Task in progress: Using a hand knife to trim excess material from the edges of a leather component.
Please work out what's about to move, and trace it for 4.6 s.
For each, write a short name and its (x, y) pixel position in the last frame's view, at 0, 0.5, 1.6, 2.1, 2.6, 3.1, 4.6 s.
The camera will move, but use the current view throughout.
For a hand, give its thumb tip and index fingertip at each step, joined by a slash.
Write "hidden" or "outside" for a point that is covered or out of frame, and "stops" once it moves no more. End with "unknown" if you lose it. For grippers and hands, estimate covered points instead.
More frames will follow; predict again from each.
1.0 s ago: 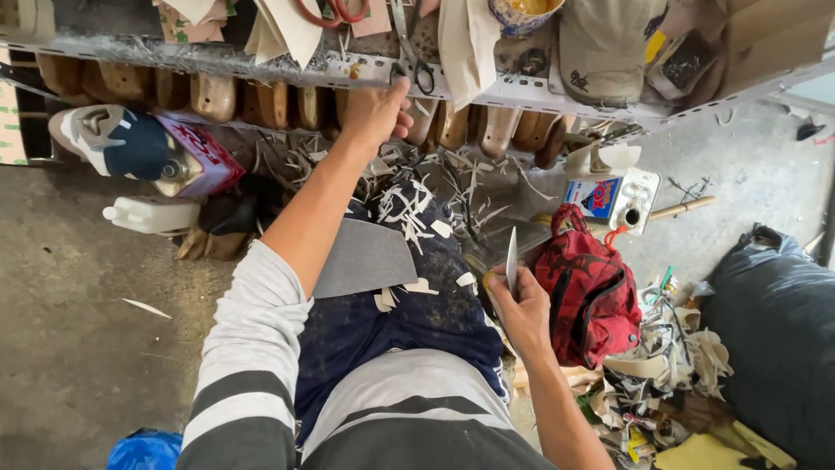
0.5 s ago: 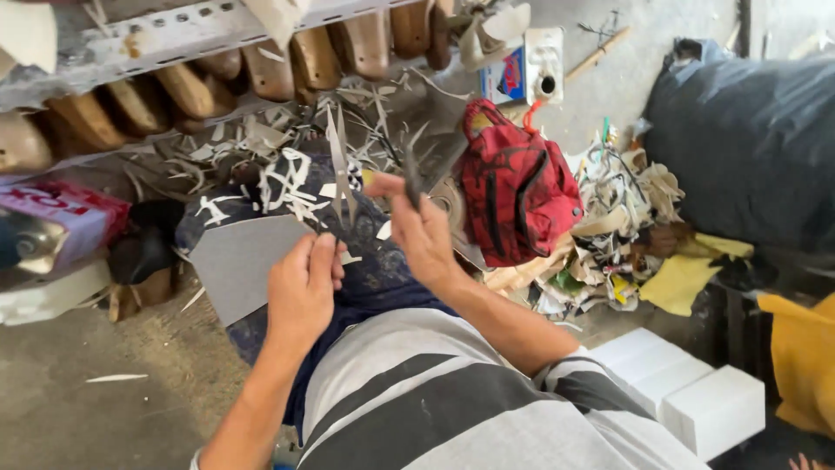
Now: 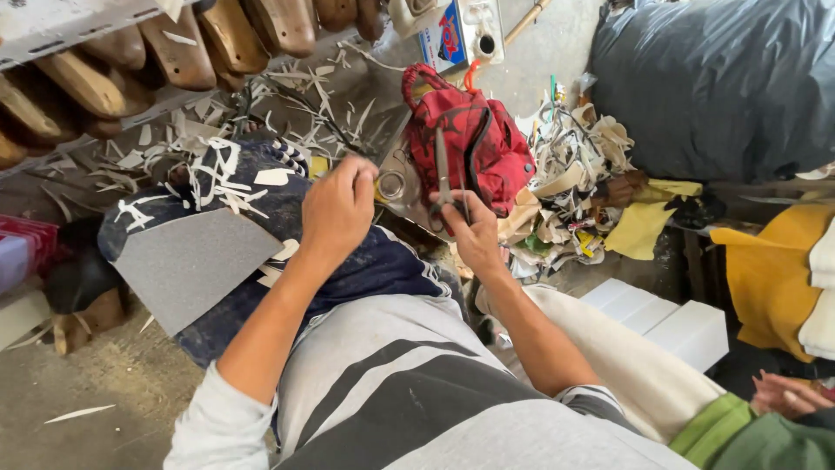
hand knife with steel blade: (444, 180) (502, 193) (425, 180) (390, 183) (381, 177) (368, 307) (388, 203)
stack of cream leather pieces: outside outside outside outside outside (330, 319) (338, 291)
left hand: (369, 175)/(375, 178) (451, 167)/(450, 170) outside outside outside (327, 303)/(340, 293) (335, 331)/(297, 278)
right hand: (441, 202)/(441, 192) (502, 212)/(509, 199) (422, 211)/(433, 176) (392, 209)/(395, 181) (375, 208)/(373, 183) (379, 317)/(357, 299) (391, 233)/(385, 206)

